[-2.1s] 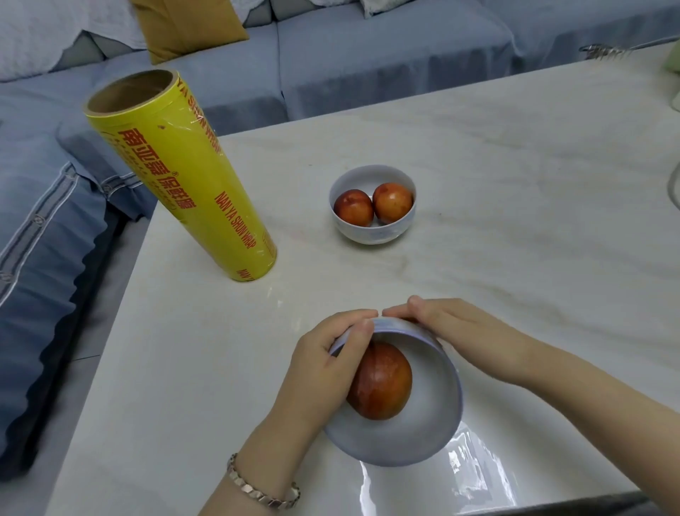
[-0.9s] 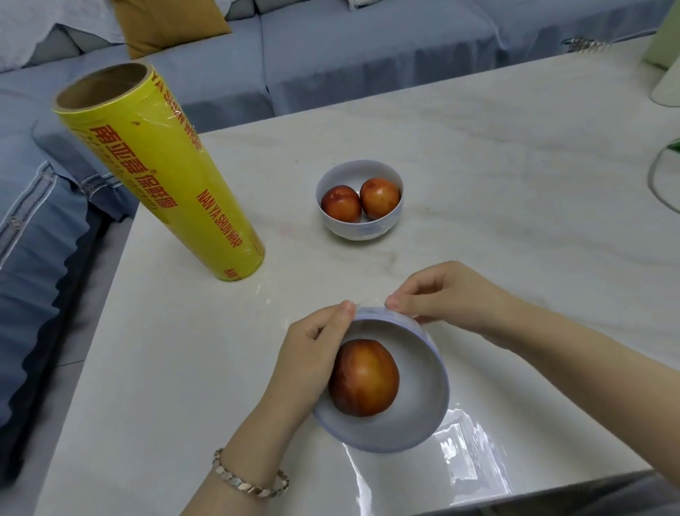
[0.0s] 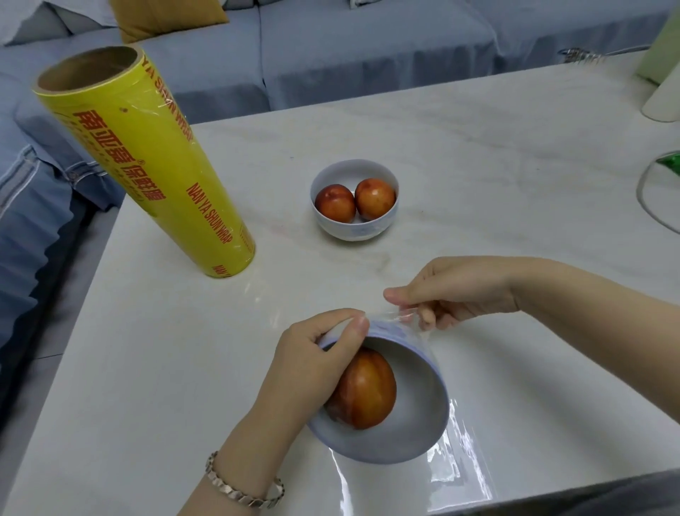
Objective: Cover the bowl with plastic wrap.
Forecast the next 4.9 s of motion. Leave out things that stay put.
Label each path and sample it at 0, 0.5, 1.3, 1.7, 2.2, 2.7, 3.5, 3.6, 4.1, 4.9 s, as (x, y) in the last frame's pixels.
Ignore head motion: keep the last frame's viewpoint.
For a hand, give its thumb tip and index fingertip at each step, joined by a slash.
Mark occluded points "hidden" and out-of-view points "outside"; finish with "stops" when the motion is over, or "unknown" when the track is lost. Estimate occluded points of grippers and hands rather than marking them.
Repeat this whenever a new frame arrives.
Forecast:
wide pale blue bowl with one nectarine: (379, 392) (381, 388) (377, 387) (383, 394) (388, 399) (376, 393) (397, 390) (398, 391) (399, 402) (401, 390)
left hand: (364, 318)/(380, 322) (365, 322)/(376, 315) (356, 320)/(372, 316) (365, 338)/(375, 321) (377, 350)/(366, 329) (350, 322)/(344, 334) (353, 319)/(377, 323) (355, 324)/(383, 323) (361, 342)/(393, 333) (365, 306)/(388, 309)
right hand: (374, 301)/(421, 330) (417, 275)/(396, 285) (359, 302)/(369, 300) (357, 309)/(365, 331) (416, 282)/(416, 289) (383, 322)/(362, 334) (404, 298)/(387, 315) (392, 319)/(384, 327) (378, 325)/(383, 340) (376, 330)/(370, 328)

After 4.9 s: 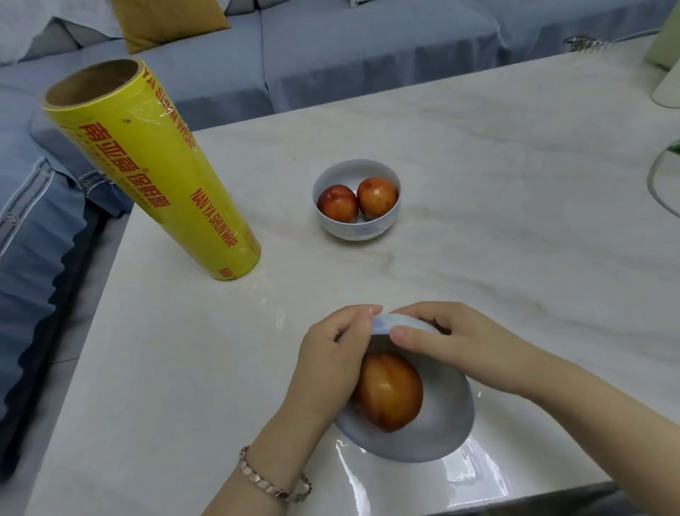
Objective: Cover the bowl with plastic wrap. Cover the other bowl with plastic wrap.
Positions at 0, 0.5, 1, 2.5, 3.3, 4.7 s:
wide pale blue bowl with one nectarine: (404, 388) (402, 361) (500, 209) (490, 210) stops
small white bowl with two nectarines: (357, 200) (357, 200) (357, 200) (358, 195) (345, 286) (334, 309)
yellow roll of plastic wrap: (159, 174) (159, 174) (159, 174) (159, 174) (159, 174) (285, 279)
left hand: (367, 305)/(390, 308) (364, 260)/(383, 302) (335, 304)/(347, 307) (342, 218)/(323, 209) (311, 302)/(308, 282) (289, 216)/(272, 186)
right hand: (377, 329)/(373, 327) (446, 316)/(426, 341) (541, 215)/(515, 232) (436, 272)/(425, 243) (416, 251)/(401, 242) (291, 223)/(291, 217)

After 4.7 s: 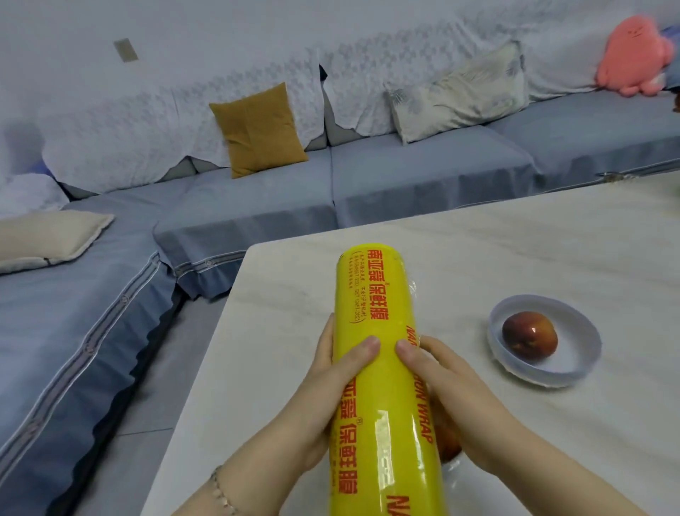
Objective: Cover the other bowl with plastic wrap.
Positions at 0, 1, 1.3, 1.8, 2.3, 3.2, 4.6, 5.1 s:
yellow roll of plastic wrap: (382, 388) (376, 409) (374, 412) (371, 405) (362, 402) (363, 352) (404, 348) (409, 367)
left hand: (392, 341)/(370, 312) (395, 416)/(362, 328) (392, 422)/(362, 336) (413, 415)/(358, 307) (414, 401)/(355, 302) (393, 310)/(328, 265) (432, 326)/(391, 281) (459, 354)/(392, 276)
right hand: (395, 349)/(383, 336) (425, 315)/(409, 328) (436, 323)/(422, 331) (424, 362)/(426, 370) (428, 413)/(415, 400) (397, 436)/(410, 384) (518, 349)/(544, 404) (536, 394)/(549, 439)

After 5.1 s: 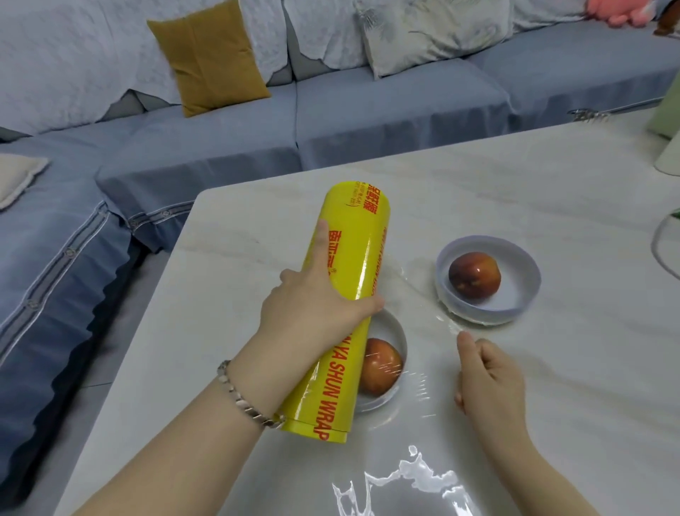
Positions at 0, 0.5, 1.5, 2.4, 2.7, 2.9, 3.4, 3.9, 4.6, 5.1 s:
small white bowl with two nectarines: (376, 360) (376, 360) (376, 360) (376, 360) (376, 360) (376, 360) (376, 360) (376, 360) (341, 363) (375, 348)
yellow roll of plastic wrap: (338, 309) (336, 318) (340, 319) (325, 320) (296, 341) (296, 344) (289, 344) (288, 347) (255, 357) (271, 385)
left hand: (389, 293)/(323, 212) (386, 305)/(332, 225) (389, 307)/(335, 226) (376, 307)/(327, 225) (347, 323)/(292, 244) (324, 297)/(296, 246) (316, 311)/(309, 312) (312, 309)/(309, 313) (284, 309)/(252, 286) (308, 339)/(243, 299)
right hand: (467, 331)/(473, 372) (415, 373)/(421, 416) (398, 298)/(396, 303) (396, 314)/(388, 333) (397, 322)/(386, 318) (394, 322)/(382, 320) (386, 306)/(385, 320) (388, 324)/(386, 319) (391, 319)/(381, 334) (421, 308)/(410, 310)

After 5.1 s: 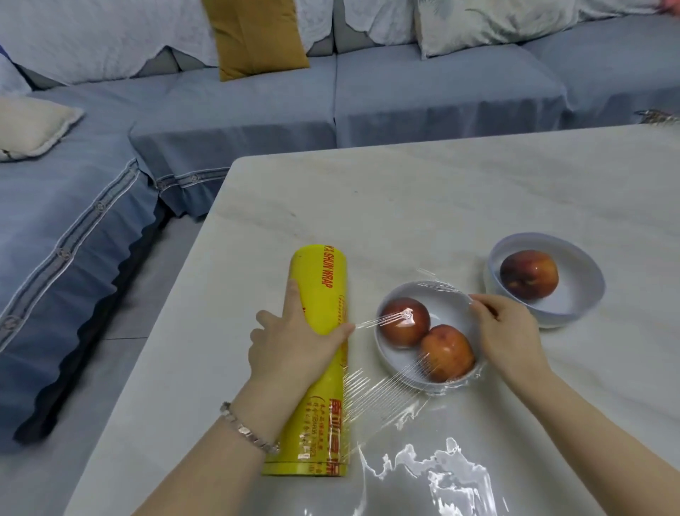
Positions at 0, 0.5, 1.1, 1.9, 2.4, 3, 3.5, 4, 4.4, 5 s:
left hand: (354, 318)/(288, 271) (355, 312)/(296, 261) (344, 309)/(289, 263) (341, 310)/(287, 265) (338, 310)/(284, 265) (338, 310)/(285, 266) (339, 310)/(285, 266) (336, 308)/(285, 265) (330, 298)/(286, 264) (316, 291)/(286, 265)
right hand: (473, 301)/(458, 302) (344, 261)/(345, 239) (352, 277)/(355, 284) (348, 276)/(351, 287) (341, 282)/(362, 273) (332, 274)/(339, 276) (353, 262)/(348, 271) (358, 241)/(364, 273) (328, 319)/(336, 288) (350, 300)/(356, 309)

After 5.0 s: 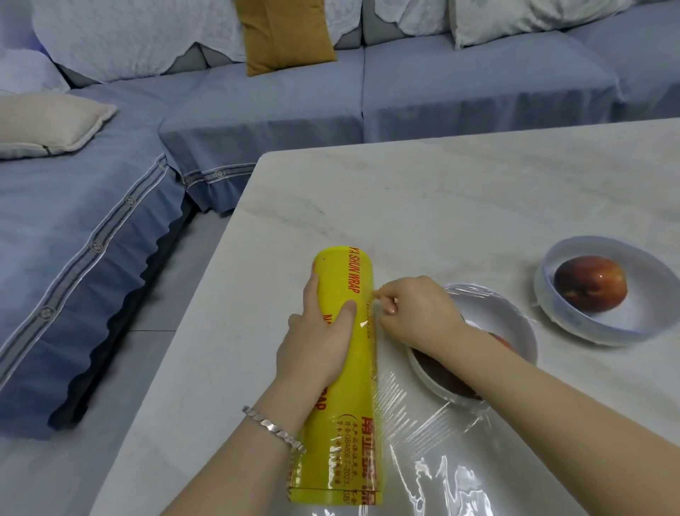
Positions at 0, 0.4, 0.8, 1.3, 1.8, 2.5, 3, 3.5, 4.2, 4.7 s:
right hand: (385, 305)/(393, 316) (405, 310)/(373, 318) (410, 325)/(385, 328) (366, 389)/(401, 375) (376, 350)/(366, 338) (393, 379)/(364, 375) (366, 436)/(414, 435) (386, 411)/(360, 388) (407, 424)/(377, 457) (348, 441)/(380, 456)

